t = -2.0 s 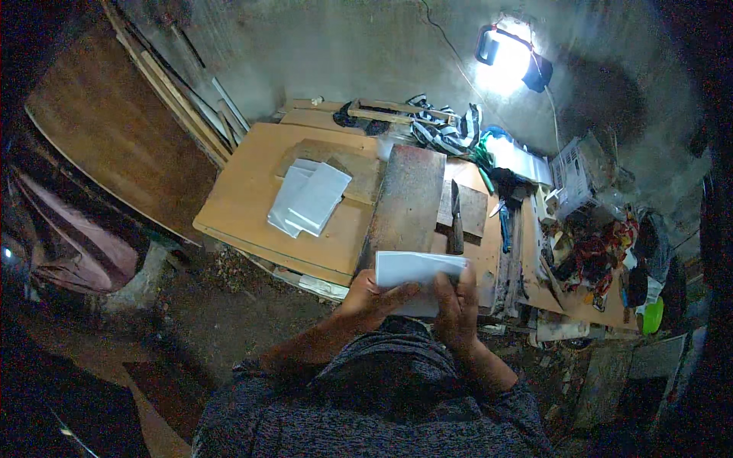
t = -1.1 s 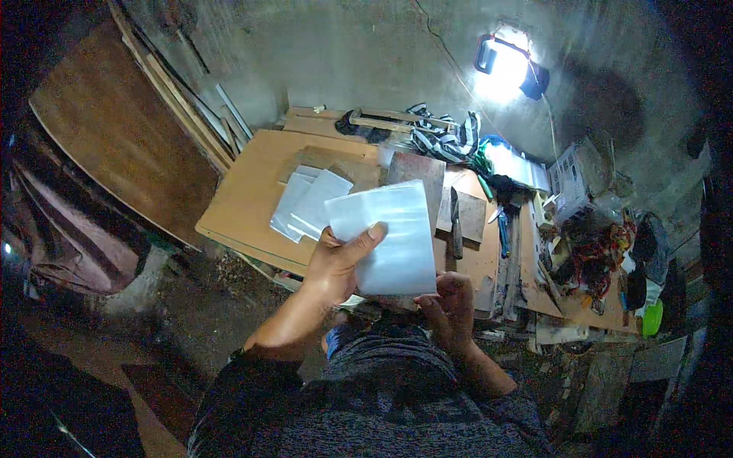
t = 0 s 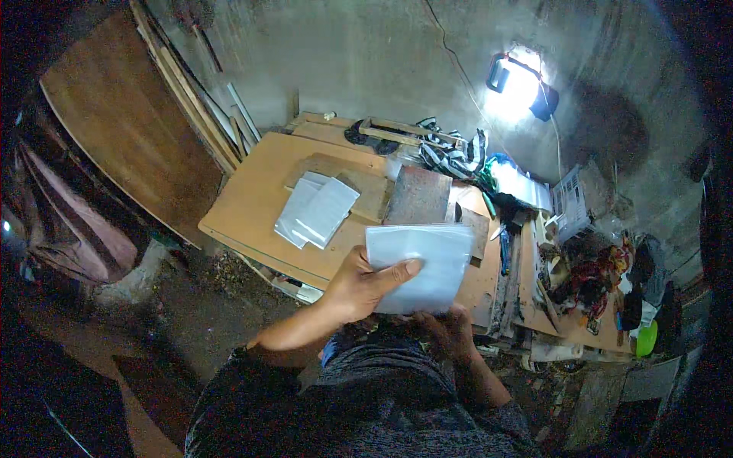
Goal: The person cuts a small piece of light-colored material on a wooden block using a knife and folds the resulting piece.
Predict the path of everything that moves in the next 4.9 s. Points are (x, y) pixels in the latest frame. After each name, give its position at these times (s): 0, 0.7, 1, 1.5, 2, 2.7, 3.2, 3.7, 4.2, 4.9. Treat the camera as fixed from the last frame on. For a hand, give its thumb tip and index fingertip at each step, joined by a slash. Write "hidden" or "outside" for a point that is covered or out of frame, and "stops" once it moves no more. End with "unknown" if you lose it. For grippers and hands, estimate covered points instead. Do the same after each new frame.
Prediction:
small stack of translucent plastic bags: (418, 267) (414, 269) (420, 301) (411, 301) (406, 303) (393, 304) (393, 287) (401, 268) stops
left hand: (418, 262)/(422, 255) (413, 262)/(418, 255) (421, 297)/(423, 298) (412, 294)/(414, 292) (406, 296)/(411, 293) (395, 293)/(399, 293) (395, 267)/(392, 263) (411, 270)/(414, 252) stops
right hand: (420, 312)/(416, 308) (444, 317)/(450, 294) (444, 291)/(448, 279) (435, 284)/(442, 273) (432, 281)/(434, 279) (422, 283)/(422, 287) (426, 259)/(426, 266) (428, 244)/(432, 250) (428, 242)/(434, 246) (435, 239)/(441, 241)

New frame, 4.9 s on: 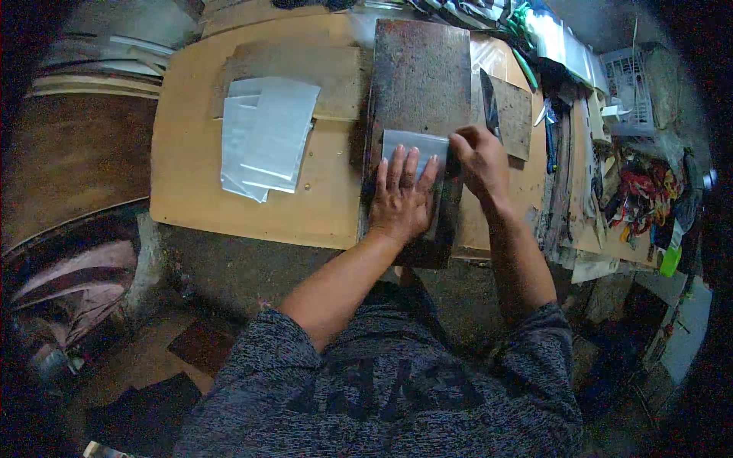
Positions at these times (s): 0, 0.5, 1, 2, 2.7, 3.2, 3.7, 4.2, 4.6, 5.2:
knife with dark wooden handle: (493, 118) (507, 134) (505, 160) (464, 161) (451, 152) (423, 164) (440, 152) (472, 160) (484, 161) (475, 170)
left hand: (430, 190)/(435, 158) (433, 193)/(435, 158) (435, 194)/(435, 158) (436, 195)/(434, 160) (436, 193)/(437, 161) (431, 192)/(424, 168) (437, 192)/(436, 163) (436, 194)/(438, 162) (435, 194)/(438, 159) (432, 218)/(438, 187)
right hand: (458, 136)/(466, 136) (501, 162)/(514, 151) (535, 195)/(546, 172) (537, 206)/(485, 149) (493, 185)/(450, 150) (504, 235)/(438, 156) (494, 180)/(448, 132) (536, 191)/(490, 152) (544, 200)/(497, 150) (530, 225)/(481, 161)

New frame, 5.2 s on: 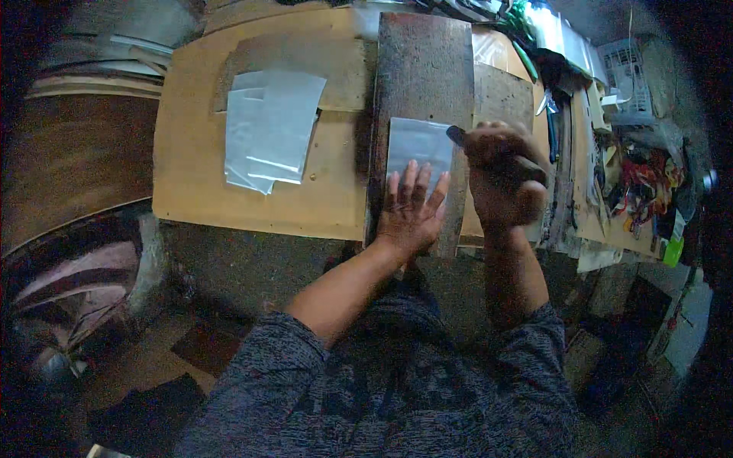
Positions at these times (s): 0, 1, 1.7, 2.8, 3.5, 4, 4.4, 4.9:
knife with dark wooden handle: (487, 151) (454, 138) (497, 159) (467, 153) (494, 159) (423, 165) (457, 158) (485, 172)
right hand: (545, 201)/(492, 143) (518, 181)/(466, 124) (570, 188)/(515, 136) (549, 185)/(489, 139) (569, 196)/(515, 146) (507, 212)/(448, 157) (536, 203)/(470, 148) (565, 212)/(509, 157)

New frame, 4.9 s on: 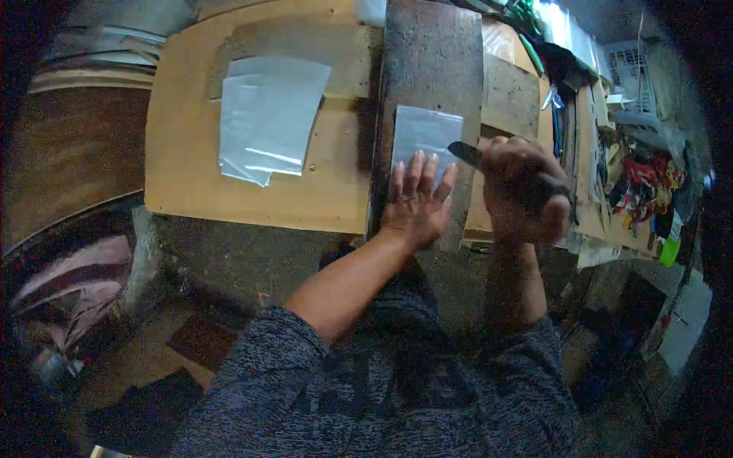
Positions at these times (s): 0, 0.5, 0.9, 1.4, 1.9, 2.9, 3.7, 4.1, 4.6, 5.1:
knife with dark wooden handle: (498, 168) (493, 177) (443, 173) (472, 182) (505, 183) (446, 185) (491, 194) (501, 191) (439, 200) (469, 201)
left hand: (446, 200)/(451, 168) (447, 202)/(450, 177) (448, 200)/(446, 187) (445, 204)/(449, 184) (444, 202)/(451, 176) (441, 221)/(444, 196) (437, 217)/(447, 188) (436, 214)/(446, 187) (439, 221)/(437, 203) (438, 218)/(444, 194)
right hand: (578, 212)/(522, 154) (575, 251)/(522, 173) (509, 218)/(446, 154) (556, 222)/(491, 162) (573, 228)/(521, 171) (529, 236)/(468, 174) (571, 248)/(513, 182) (569, 236)/(522, 178) (522, 263)/(462, 190) (549, 260)/(497, 187)

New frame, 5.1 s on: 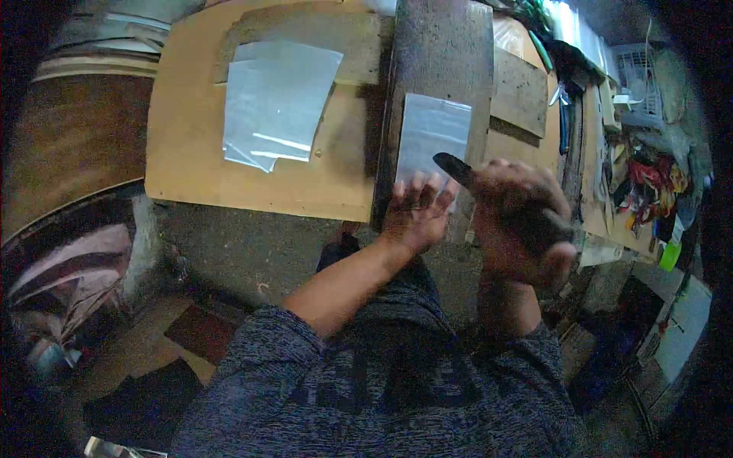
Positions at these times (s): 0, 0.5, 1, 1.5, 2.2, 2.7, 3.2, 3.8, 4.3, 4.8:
knife with dark wooden handle: (484, 189) (514, 191) (513, 198) (457, 208) (485, 201) (515, 211) (457, 218) (484, 221) (507, 221) (492, 228)
left hand: (445, 209)/(453, 185) (446, 210)/(454, 180) (434, 241)/(443, 204) (436, 251)/(441, 209) (438, 253)/(441, 205) (435, 251)/(442, 205) (432, 252)/(437, 211) (437, 250)/(441, 204) (435, 250)/(440, 204) (432, 249)/(437, 210)
right hand: (562, 252)/(513, 176) (582, 245)/(535, 188) (573, 245)/(526, 186) (548, 302)/(492, 211) (564, 257)/(517, 195) (580, 267)/(544, 207) (529, 285)/(477, 206) (557, 276)/(511, 216) (570, 280)/(531, 222) (559, 296)/(525, 222)

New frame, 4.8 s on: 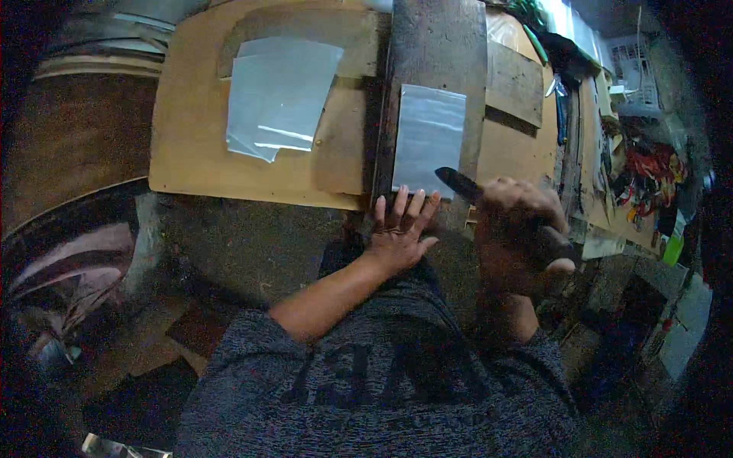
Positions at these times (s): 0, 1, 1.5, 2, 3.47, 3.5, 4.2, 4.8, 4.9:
knife with dark wooden handle: (487, 200) (467, 203) (499, 208) (492, 212) (496, 217) (495, 215) (486, 218) (437, 205) (445, 214)
left hand: (432, 241)/(436, 200) (434, 242)/(436, 200) (433, 241)/(437, 199) (435, 243)/(434, 201) (432, 245)/(435, 202) (432, 244)/(435, 201) (405, 165)/(421, 126) unknown
right hand: (560, 266)/(519, 194) (536, 259)/(495, 202) (558, 256)/(522, 201) (555, 275)/(512, 206) (548, 260)/(509, 200) (553, 266)/(514, 202) (541, 287)/(504, 215) (500, 257)/(449, 204) (528, 288)/(467, 220)

